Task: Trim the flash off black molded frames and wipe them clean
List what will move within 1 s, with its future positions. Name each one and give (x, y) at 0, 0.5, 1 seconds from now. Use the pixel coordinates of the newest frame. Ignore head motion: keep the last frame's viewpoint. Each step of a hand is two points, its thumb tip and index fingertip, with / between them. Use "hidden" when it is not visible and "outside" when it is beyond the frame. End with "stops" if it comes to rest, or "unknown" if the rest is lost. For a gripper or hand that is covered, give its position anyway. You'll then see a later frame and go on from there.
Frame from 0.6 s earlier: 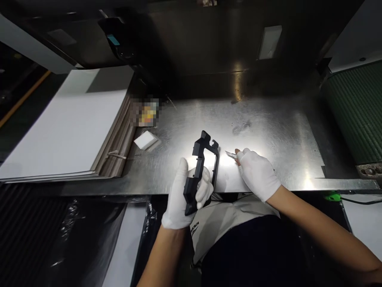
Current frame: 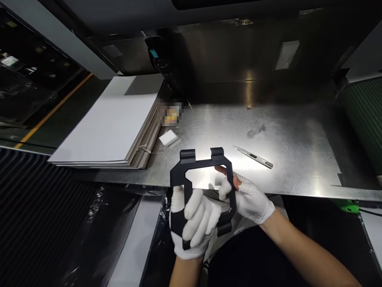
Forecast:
black molded plastic frame: (202, 194) (202, 199) (200, 202)
left hand: (182, 184)/(185, 215) (177, 192)/(195, 228) (177, 192)/(186, 226)
right hand: (232, 176)/(218, 170) (230, 190)/(226, 188) (252, 170)/(250, 186)

